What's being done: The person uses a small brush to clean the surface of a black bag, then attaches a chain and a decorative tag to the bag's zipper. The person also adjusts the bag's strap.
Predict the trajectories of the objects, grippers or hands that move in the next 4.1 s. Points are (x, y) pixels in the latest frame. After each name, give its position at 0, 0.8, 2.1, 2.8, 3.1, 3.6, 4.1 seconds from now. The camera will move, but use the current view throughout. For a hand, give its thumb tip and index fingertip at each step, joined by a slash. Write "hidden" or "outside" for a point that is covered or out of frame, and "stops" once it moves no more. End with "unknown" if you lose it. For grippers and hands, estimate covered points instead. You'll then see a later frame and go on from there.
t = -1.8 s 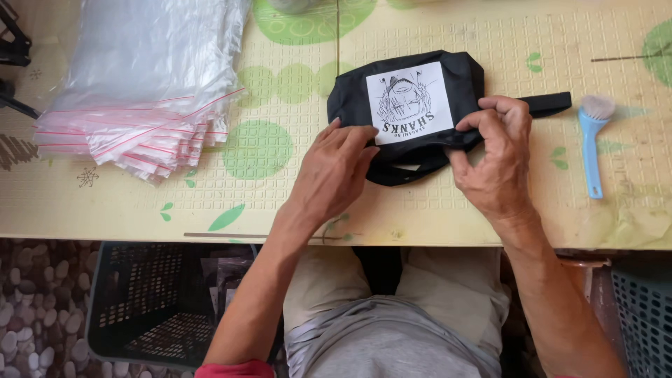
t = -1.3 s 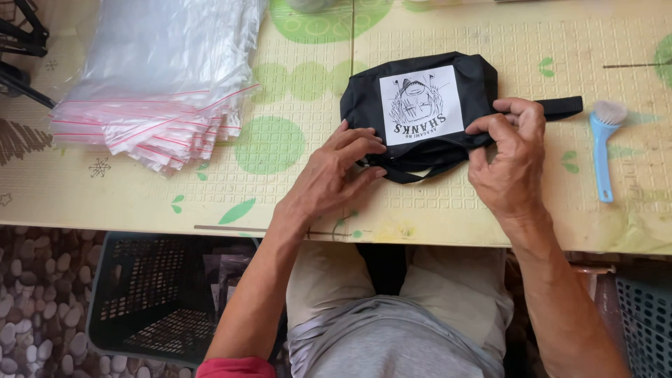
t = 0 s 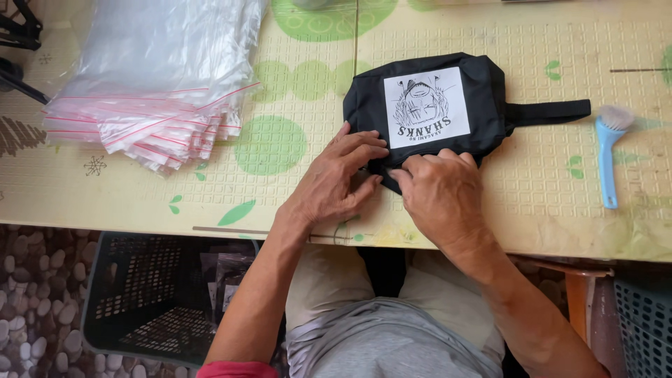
left hand: (382, 177)/(388, 157) (380, 179)/(386, 157) (451, 151)/(465, 147) (450, 157)/(463, 157) (446, 150)/(453, 157) (455, 157)/(454, 168) (455, 155)/(452, 164)
right hand: (397, 174)/(407, 171) (407, 168)/(410, 170) (492, 154)/(495, 143) (489, 143)/(499, 144) (484, 136)/(492, 92) (476, 122)/(498, 84) (484, 117)/(488, 103)

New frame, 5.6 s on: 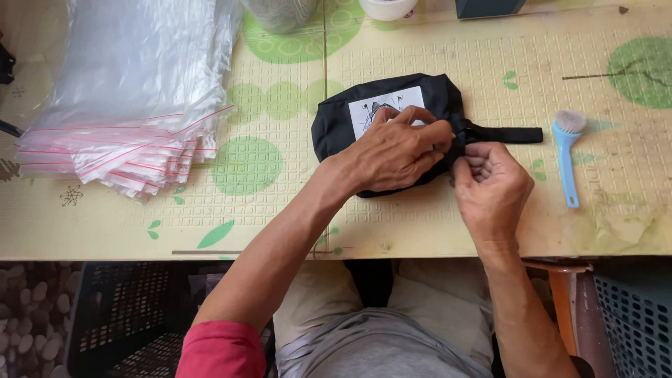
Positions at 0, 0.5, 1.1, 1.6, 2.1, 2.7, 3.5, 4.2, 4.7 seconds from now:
left hand: (436, 154)/(440, 153) (438, 154)/(449, 150) (420, 167)/(441, 153) (421, 165)/(430, 158) (428, 168)/(428, 163) (420, 179)/(427, 177) (391, 136)/(392, 108) (333, 95)/(327, 66) (322, 73)/(331, 68)
right hand: (466, 157)/(466, 152) (469, 156)/(471, 152) (440, 174)/(453, 170) (431, 173)/(445, 173) (440, 175)/(449, 174) (446, 178)/(458, 177) (401, 139)/(404, 96) (403, 122)/(409, 82) outside

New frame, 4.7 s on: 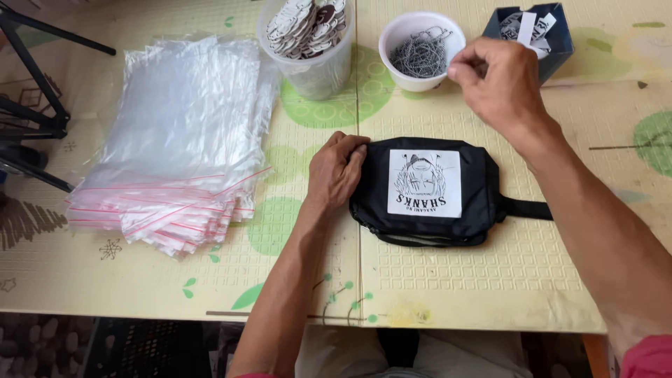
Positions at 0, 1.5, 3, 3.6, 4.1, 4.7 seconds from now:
small metal ball chain: hidden (428, 125) (415, 149) (411, 149) (415, 149) (415, 154)
left hand: (362, 147)/(369, 141) (426, 160)/(416, 149) (405, 132)/(401, 122) (408, 127)/(397, 117) (407, 129)/(398, 114) (408, 135)/(402, 119)
right hand: (448, 68)/(450, 67) (430, 112)/(442, 94) (424, 134)/(416, 136) (411, 141)/(412, 135) (412, 142)/(415, 138) (415, 146)/(418, 143)

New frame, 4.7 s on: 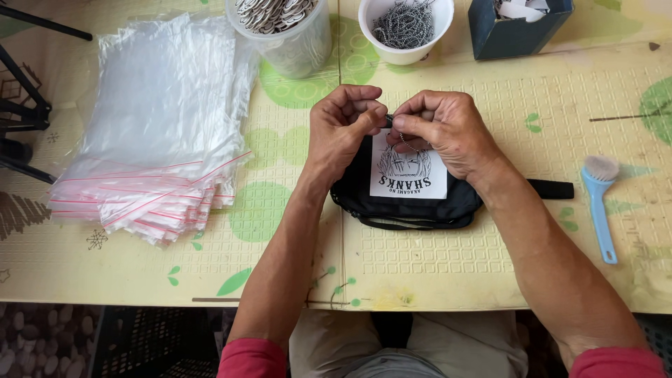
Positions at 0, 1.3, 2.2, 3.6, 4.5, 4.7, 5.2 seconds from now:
small metal ball chain: (393, 130) (394, 117) (393, 117) (470, 220) (475, 224) (472, 224) (468, 228)
left hand: (384, 110)/(378, 93) (392, 113)/(380, 90) (393, 114)/(378, 97) (448, 228)/(452, 230) (453, 217)/(455, 206) (451, 213)/(449, 201) (448, 213)/(450, 200)
right hand: (390, 122)/(395, 118) (398, 117)/(394, 117) (393, 119)/(395, 115) (475, 220)/(473, 222) (478, 222)/(476, 226) (474, 226)/(472, 231) (466, 223)/(468, 227)

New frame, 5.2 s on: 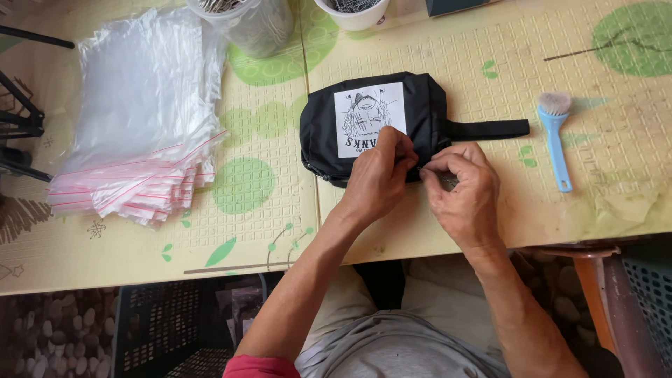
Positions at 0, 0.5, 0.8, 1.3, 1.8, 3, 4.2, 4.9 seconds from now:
left hand: (410, 163)/(408, 150) (408, 162)/(408, 150) (406, 163)/(409, 148) (408, 169)/(408, 147) (401, 165)/(401, 149) (401, 171)/(401, 164) (398, 167)/(395, 160) (394, 170)/(394, 162)
right hand: (425, 169)/(426, 171) (422, 169)/(423, 171) (419, 170)/(420, 172) (417, 169)/(419, 172) (416, 168)/(420, 170) (420, 170)/(430, 173) (406, 172)/(412, 172) (406, 177)/(406, 172)

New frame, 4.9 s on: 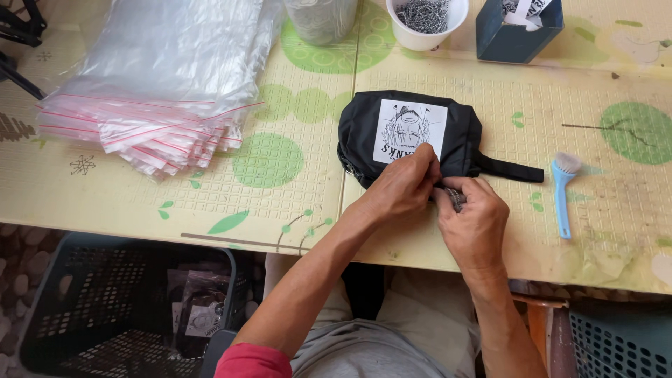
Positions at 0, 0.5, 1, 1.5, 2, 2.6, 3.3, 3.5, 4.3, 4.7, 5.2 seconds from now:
small metal ball chain: (452, 195) (456, 195) (459, 194) (452, 180) (448, 179) (451, 183) (455, 186) (456, 186) (459, 190) stops
left hand: (430, 181)/(433, 174) (434, 176)/(434, 168) (446, 183)/(437, 164) (442, 182)/(437, 166) (442, 181)/(436, 165) (439, 176)/(434, 163) (442, 175)/(435, 162) (441, 177)/(434, 163) (381, 28)/(375, 18) outside outside
right hand: (439, 190)/(443, 185) (446, 183)/(446, 184) (450, 183)/(449, 185) (464, 184)/(455, 177) (460, 180)/(453, 175) (446, 180)/(446, 180) (448, 181)/(448, 184) (447, 182)/(448, 185) stops

